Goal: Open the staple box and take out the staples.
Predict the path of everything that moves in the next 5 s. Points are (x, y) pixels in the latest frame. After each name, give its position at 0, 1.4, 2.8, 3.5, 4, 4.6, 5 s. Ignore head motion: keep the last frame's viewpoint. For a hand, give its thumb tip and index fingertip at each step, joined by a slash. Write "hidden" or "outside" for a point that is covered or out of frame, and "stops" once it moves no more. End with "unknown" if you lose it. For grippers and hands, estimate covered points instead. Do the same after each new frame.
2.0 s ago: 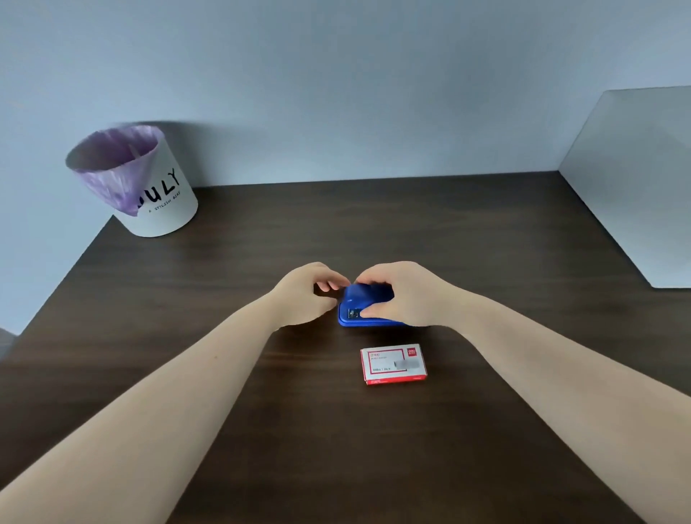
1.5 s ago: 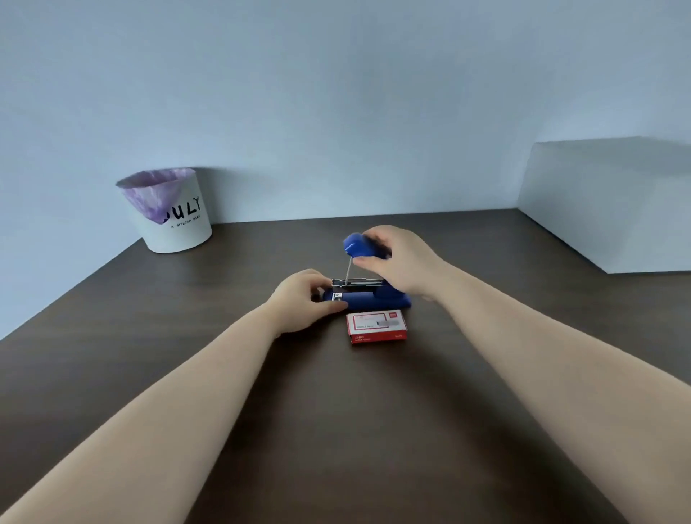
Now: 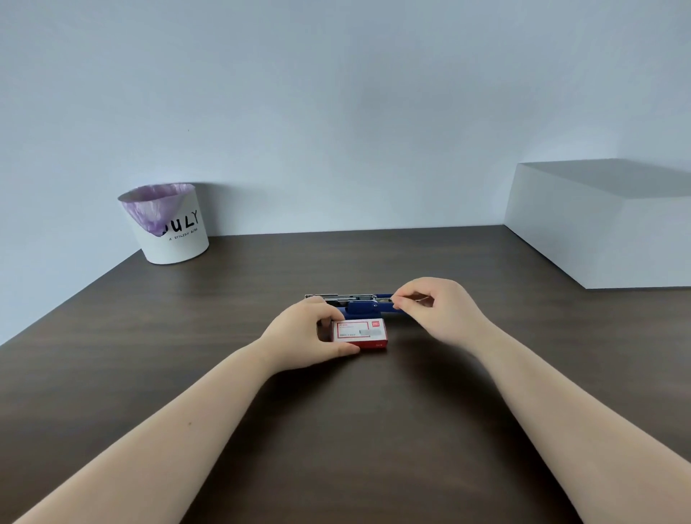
red and white staple box: (360, 334) (357, 296) (350, 289) (346, 289) (345, 293) (335, 299) (340, 302)
small strip of metal staples: hidden hidden (389, 307) (385, 304) (385, 308) (405, 272) (394, 290)
left hand: (358, 348)/(348, 323) (352, 310)/(351, 275) (342, 302)/(344, 268) (339, 302)/(338, 269) (337, 308)/(337, 276) (329, 314)/(326, 287) (333, 316)/(330, 287)
right hand: (399, 298)/(391, 302) (388, 291)/(380, 287) (398, 290)/(393, 290) (385, 312)/(378, 297) (382, 312)/(383, 316) (412, 275)/(407, 278) (396, 294)/(398, 289)

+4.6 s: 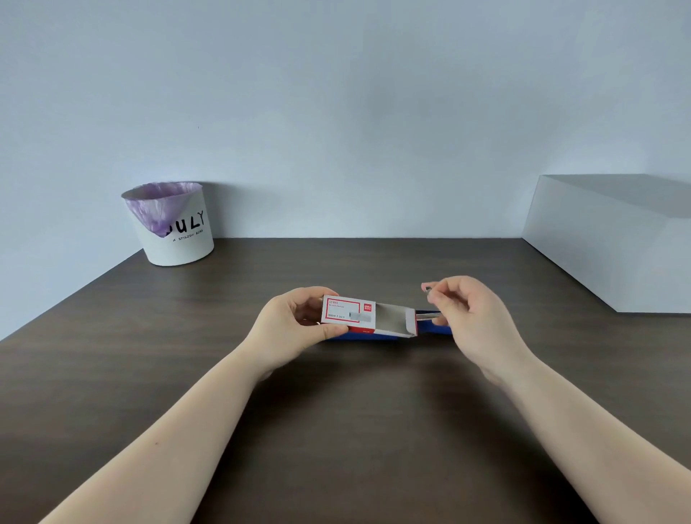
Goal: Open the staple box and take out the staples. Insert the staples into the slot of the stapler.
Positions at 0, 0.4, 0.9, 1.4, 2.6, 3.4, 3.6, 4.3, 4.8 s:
blue stapler: (362, 336) (362, 336) (362, 336) (362, 336) (344, 328) (336, 327) (335, 327) (326, 328) (341, 326)
red and white staple box: (350, 314) (355, 318) (368, 340) (369, 360) stops
small strip of metal staples: (429, 288) (415, 307) (412, 314) (409, 319) (363, 308) (357, 311) (350, 313) hidden hidden
left hand: (344, 331)/(341, 301) (349, 334)/(346, 302) (364, 356)/(367, 323) (367, 379)/(360, 348) (322, 318)/(330, 298) (328, 328)/(334, 300) (328, 327)/(333, 299) (327, 330)/(327, 306) (327, 336)/(326, 313)
right hand: (435, 292)/(431, 295) (417, 312)/(419, 306) (413, 321)/(407, 315) (409, 329)/(403, 313) (369, 304)/(358, 297) (360, 310)/(352, 299) (364, 308)/(356, 294) (348, 316)/(341, 315) (406, 325)/(404, 308)

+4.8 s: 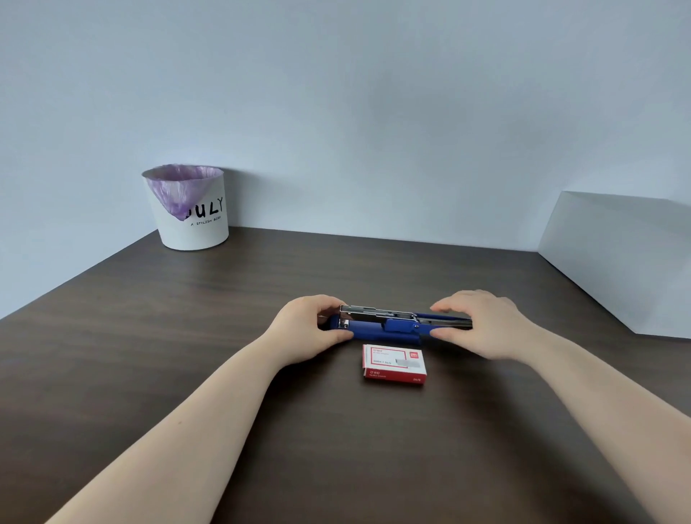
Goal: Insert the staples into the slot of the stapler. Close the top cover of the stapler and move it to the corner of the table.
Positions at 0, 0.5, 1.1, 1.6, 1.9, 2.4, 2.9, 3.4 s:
blue stapler: (380, 325) (385, 324) (369, 318) (375, 317) (407, 312) (510, 283) (545, 262) (545, 249)
left hand: (350, 334)/(348, 310) (348, 335)/(343, 310) (351, 334)/(345, 309) (352, 334)/(346, 304) (365, 326)/(350, 287) (468, 277)/(465, 280) (503, 275)/(494, 279) (504, 274)/(498, 279)
right hand: (430, 329)/(427, 312) (448, 306)/(445, 279) (367, 309)/(360, 290) (384, 313)/(381, 297) (425, 315)/(424, 302) (518, 293)/(532, 296) (561, 272)/(562, 268) (554, 261)/(548, 244)

